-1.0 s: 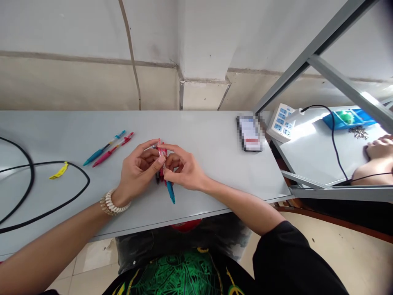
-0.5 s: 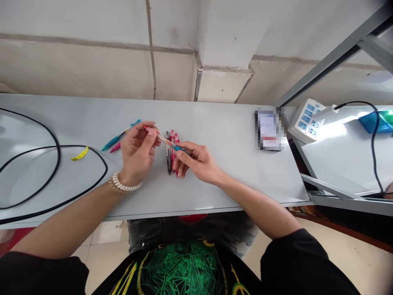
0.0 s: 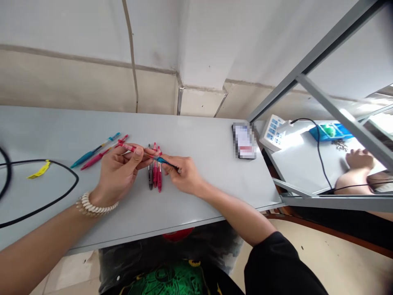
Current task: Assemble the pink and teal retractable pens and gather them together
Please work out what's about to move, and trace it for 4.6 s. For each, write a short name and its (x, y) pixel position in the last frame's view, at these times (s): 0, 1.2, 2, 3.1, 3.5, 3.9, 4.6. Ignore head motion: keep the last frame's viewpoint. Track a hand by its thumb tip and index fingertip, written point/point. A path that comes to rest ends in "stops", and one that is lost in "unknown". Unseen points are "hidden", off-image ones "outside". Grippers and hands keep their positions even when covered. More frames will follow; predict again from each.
teal-grip pen with pink top: (149, 156) (147, 152) (147, 153) (170, 148) (153, 153) stops
left hand: (144, 148)/(143, 152) (142, 144)/(140, 148) (140, 143)/(141, 148) (128, 133)/(131, 141) (135, 136)/(139, 142) (142, 142)/(139, 148) (143, 142)/(140, 149)
right hand: (161, 164)/(152, 161) (159, 159)/(155, 153) (158, 165)/(158, 152) (177, 150)/(163, 148) (170, 159)/(155, 157) (164, 161)/(159, 161) (161, 163)/(159, 154)

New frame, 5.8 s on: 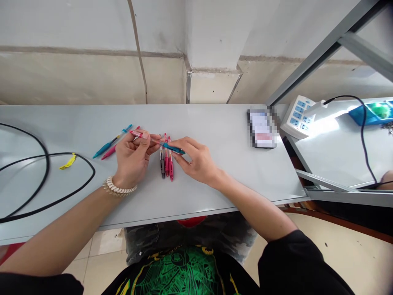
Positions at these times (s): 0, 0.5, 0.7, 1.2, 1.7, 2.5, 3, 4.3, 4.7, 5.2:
teal-grip pen with pink top: (158, 143) (160, 144) (159, 145) (144, 151) (136, 154) (124, 143) (131, 139) (127, 144) stops
pink retractable pen: (171, 160) (171, 160) (171, 160) (171, 160) (171, 160) (171, 160) (172, 158) (165, 141) (163, 147) (162, 146)
left hand: (150, 131)/(150, 136) (154, 133)/(154, 138) (153, 133)/(153, 139) (130, 119)/(140, 130) (115, 120)/(130, 133) (139, 129)/(136, 129) (143, 137)/(146, 130) (159, 137)/(157, 130) (158, 142)/(154, 146) (155, 138)/(152, 144)
right hand: (173, 153)/(166, 145) (173, 153)/(164, 148) (171, 155)/(163, 146) (168, 155)/(168, 145) (169, 153)/(170, 151) (171, 163)/(168, 164) (170, 168)/(167, 166) (171, 149)/(171, 147) (172, 145)/(172, 157) (168, 150)/(170, 145)

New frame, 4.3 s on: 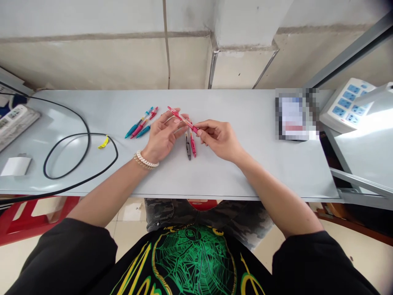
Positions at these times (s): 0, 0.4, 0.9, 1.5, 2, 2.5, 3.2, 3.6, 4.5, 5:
left hand: (182, 119)/(180, 112) (181, 123)/(176, 128) (178, 119)/(174, 126) (178, 119)/(175, 126) (172, 115)/(174, 122) (162, 112)/(172, 121) (174, 118)/(174, 123) stops
right hand: (193, 130)/(192, 130) (194, 127)/(192, 140) (190, 132)/(191, 128) (189, 134)/(188, 126) (199, 134)/(184, 130) (197, 133)/(185, 131) (194, 136)/(187, 129) (197, 135)/(190, 135) (192, 134)/(190, 130) (193, 134)/(191, 131)

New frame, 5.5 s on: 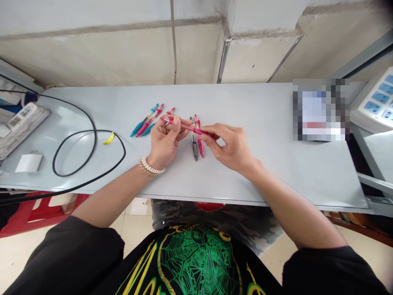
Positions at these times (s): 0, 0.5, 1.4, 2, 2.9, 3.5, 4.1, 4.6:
pink retractable pen: (189, 128) (189, 128) (177, 129) (144, 127) (161, 124) (163, 119) (166, 122) (166, 122)
pink retractable pen: (199, 136) (199, 136) (199, 136) (199, 136) (200, 133) (208, 129) (184, 130) (189, 127)
left hand: (181, 115)/(179, 122) (182, 114)/(179, 121) (169, 105)/(174, 113) (114, 95)/(142, 126) (174, 127)/(171, 119) (168, 122)/(168, 111) (177, 117)/(179, 114) (178, 115)/(178, 121)
right hand: (202, 137)/(197, 131) (201, 137)/(197, 130) (195, 137)/(194, 137) (208, 128)/(209, 142) (198, 145)/(197, 147) (208, 141)/(205, 140) (196, 140)/(192, 140) (199, 134)/(191, 129)

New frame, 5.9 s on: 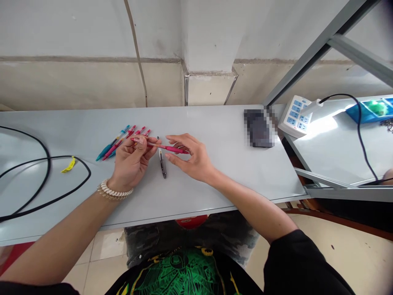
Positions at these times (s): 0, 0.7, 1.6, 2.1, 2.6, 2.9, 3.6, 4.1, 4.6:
pink retractable pen: (161, 147) (158, 143) (156, 143) (163, 146) (160, 144) (160, 144) (160, 145) (162, 146) (173, 141)
left hand: (145, 138)/(148, 141) (142, 134)/(144, 139) (143, 135)/(145, 139) (149, 136)/(148, 143) (145, 135)/(146, 141) (144, 134)/(146, 141) (146, 136)/(147, 142) (148, 137)/(149, 142) (132, 129)/(137, 132)
right hand: (166, 153)/(162, 144) (221, 118)/(225, 130) (169, 150)/(165, 146) (168, 153)/(167, 140) (168, 154)/(168, 145) (171, 151)/(169, 146) (170, 153)/(168, 150) (171, 152)/(166, 153) (181, 145)/(168, 143)

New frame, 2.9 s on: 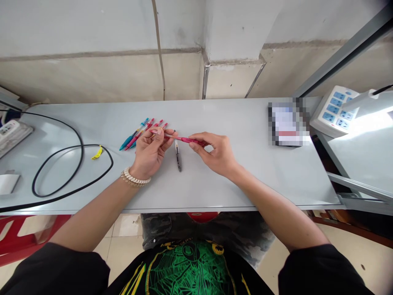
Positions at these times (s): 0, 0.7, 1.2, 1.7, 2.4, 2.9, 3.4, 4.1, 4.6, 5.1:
pink retractable pen: (178, 138) (178, 139) (180, 140) (190, 135) (181, 141) (181, 141) (179, 139) (179, 139) (176, 141) (172, 142)
left hand: (164, 126)/(164, 134) (165, 128)/(165, 134) (167, 130)/(167, 135) (152, 122)/(156, 125) (158, 124)/(164, 130) (170, 130)/(170, 132) (166, 130)/(168, 131) (165, 128)/(165, 134) (163, 128)/(165, 135) (162, 128)/(162, 135)
right hand: (189, 145)/(187, 140) (188, 146)/(186, 144) (189, 146)/(184, 147) (200, 139)/(187, 137) (197, 146)/(180, 142) (193, 145)/(185, 147) (189, 145)/(186, 140) (190, 145)/(187, 143) (184, 143)/(192, 159) (180, 146)/(186, 162)

